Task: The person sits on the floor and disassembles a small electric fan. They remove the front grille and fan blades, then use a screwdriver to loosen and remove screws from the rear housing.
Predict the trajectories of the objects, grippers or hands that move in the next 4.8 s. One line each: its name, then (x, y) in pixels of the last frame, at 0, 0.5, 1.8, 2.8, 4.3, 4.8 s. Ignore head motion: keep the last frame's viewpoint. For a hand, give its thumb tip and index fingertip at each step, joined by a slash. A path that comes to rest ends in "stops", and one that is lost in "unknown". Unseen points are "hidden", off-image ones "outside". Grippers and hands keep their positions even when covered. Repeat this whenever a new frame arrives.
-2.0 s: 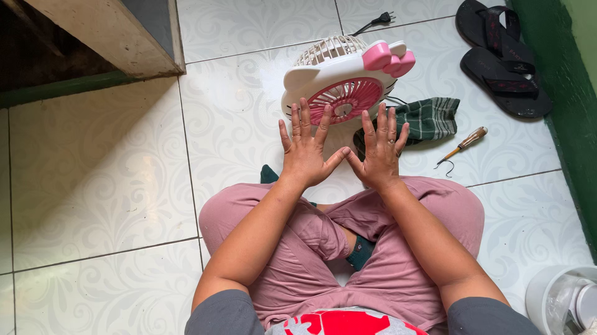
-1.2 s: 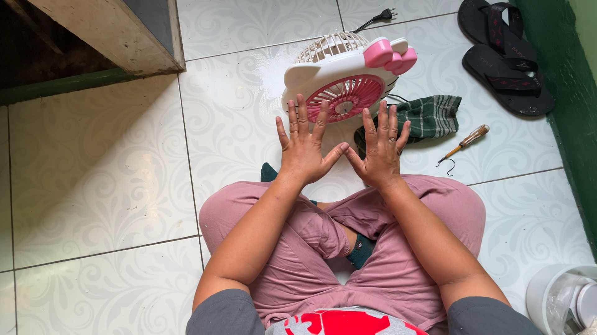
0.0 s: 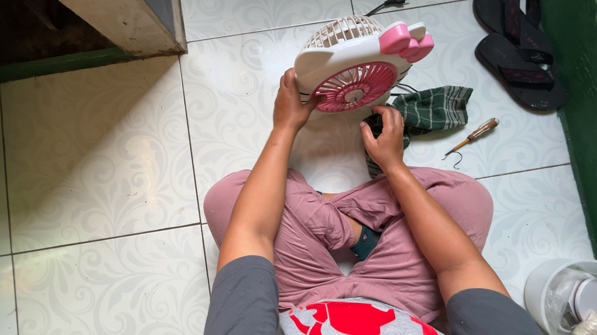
left hand: (327, 96)/(298, 67) (319, 112)/(305, 78) (333, 101)/(312, 50) (328, 96)/(324, 60) (328, 89)/(304, 53) (329, 89)/(304, 54)
right hand: (363, 124)/(373, 110) (351, 108)/(366, 105) (349, 108)/(363, 103) (346, 110)/(360, 103) (342, 113)/(356, 102) (348, 104)/(361, 99)

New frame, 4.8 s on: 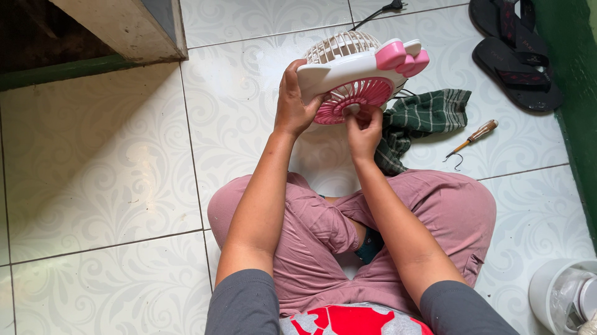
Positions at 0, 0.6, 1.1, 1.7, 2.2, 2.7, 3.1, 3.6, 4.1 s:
small white round knob: (352, 110) (351, 108) (351, 110) (347, 111) (350, 110) (347, 116) (324, 142) (329, 152) (334, 163)
right hand: (347, 109)/(360, 104) (363, 105)/(352, 109) (346, 115)/(359, 107) (349, 121)/(350, 109) (347, 109)/(358, 104) (354, 113)/(350, 114) (320, 144)/(321, 135) (309, 162)/(300, 154) (371, 110)/(375, 109)

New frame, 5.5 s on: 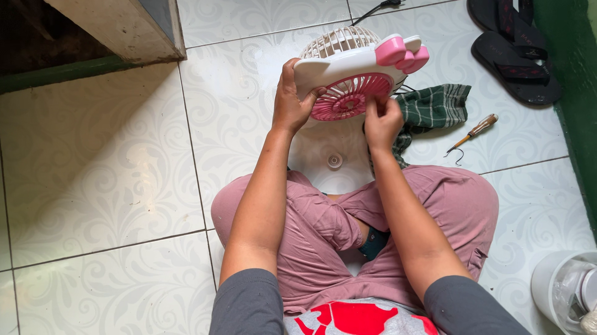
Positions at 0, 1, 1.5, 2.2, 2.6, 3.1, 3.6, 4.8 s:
white and pink cat-shaped fan: (354, 68) (353, 66) (354, 67) (352, 69) (349, 67) (351, 67) (344, 78) (334, 75)
round pink fan grille: (350, 97) (350, 96) (352, 97) (347, 99) (344, 97) (342, 101) (338, 106) (283, 92)
green plaid cloth: (426, 110) (426, 110) (426, 110) (426, 110) (426, 110) (426, 110) (426, 110) (444, 130)
left hand: (327, 88)/(301, 59) (323, 86)/(302, 59) (326, 87)/(304, 60) (321, 85)/(297, 63) (318, 84)/(299, 67) (318, 85)/(300, 67) (304, 83)/(278, 50) (306, 87)/(293, 61)
right hand: (371, 96)/(373, 99) (382, 105)/(376, 97) (364, 101)/(372, 95) (350, 89)/(355, 88) (348, 89)/(351, 87) (356, 92)/(362, 93) (399, 88)/(417, 55) (399, 153)/(386, 141)

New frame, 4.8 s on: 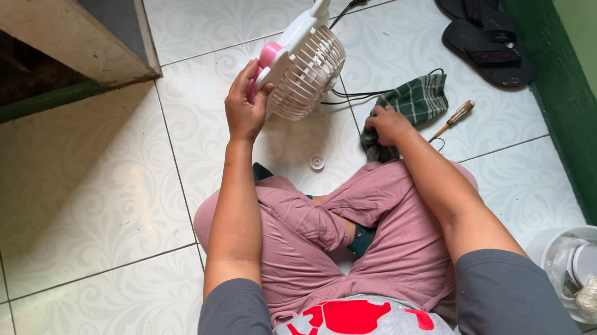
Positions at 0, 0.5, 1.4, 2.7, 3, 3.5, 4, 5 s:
white and pink cat-shaped fan: (298, 67) (294, 65) (305, 67) (343, 90) (360, 84) (357, 76) (356, 70) (348, 87)
round pink fan grille: (252, 90) hidden hidden (287, 108) (287, 108) (286, 104) (230, 110) (230, 110)
amber-handled screwdriver: (452, 120) (464, 111) (512, 103) (372, 106) (317, 191) (257, 138) (275, 147) (316, 169)
green plaid cloth: (409, 107) (425, 99) stops
left hand: (273, 82)/(256, 58) (255, 83)/(248, 60) (281, 78)/(263, 63) (310, 132)/(309, 132) (328, 120)/(328, 130) (338, 112)/(331, 114) (334, 106)/(327, 111) (325, 139)/(311, 144)
right hand: (381, 138)/(367, 127) (456, 139)/(443, 121) (505, 106)/(506, 101) (361, 116)/(382, 99) (327, 189)/(329, 183) (284, 144)/(277, 135) (301, 163)/(307, 148) (334, 179)/(335, 167)

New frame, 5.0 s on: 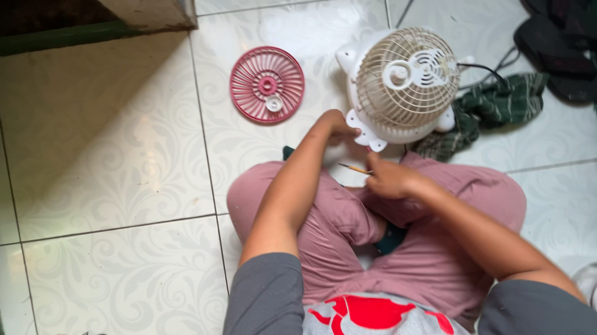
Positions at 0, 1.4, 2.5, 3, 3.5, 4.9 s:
white and pink cat-shaped fan: (399, 84) (401, 84) (420, 79) stops
amber-handled screwdriver: (367, 171) (410, 138) (395, 138) (398, 138) (396, 134) (397, 133)
left hand: (359, 132)/(343, 135) (362, 140)/(343, 133) (386, 151)/(383, 135) (387, 146)/(398, 132) (387, 145)/(395, 129) (382, 145)/(385, 137)
right hand: (367, 178)/(369, 165) (409, 143)/(420, 131) (378, 140)/(401, 135) (394, 149)/(399, 130) (392, 149)/(405, 122) (390, 140)/(403, 124)

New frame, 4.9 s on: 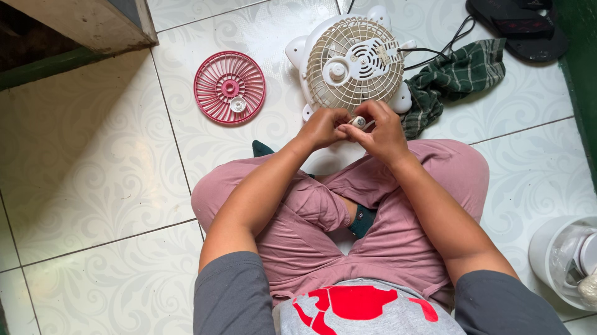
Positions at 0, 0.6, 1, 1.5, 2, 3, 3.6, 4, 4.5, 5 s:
amber-handled screwdriver: (356, 122) (354, 126) (354, 124) (358, 124) (354, 118) (354, 116) (345, 114) (336, 124) (338, 121) (349, 118)
left hand: (346, 136)/(348, 127) (351, 134)/(357, 118) (353, 133)/(360, 120) (347, 134)/(358, 123) (349, 132)/(353, 123) (342, 136)/(343, 119) (315, 120)/(307, 112) (332, 135)/(337, 117) (341, 136)/(335, 114) (341, 132)/(344, 116)
right hand: (347, 130)/(358, 113) (349, 133)/(348, 113) (351, 131)/(346, 115) (355, 133)/(350, 115) (345, 131)/(356, 106) (344, 124)/(349, 105) (343, 117)/(351, 91) (346, 132)/(335, 116) (339, 131)/(340, 114) (343, 127)/(344, 111)

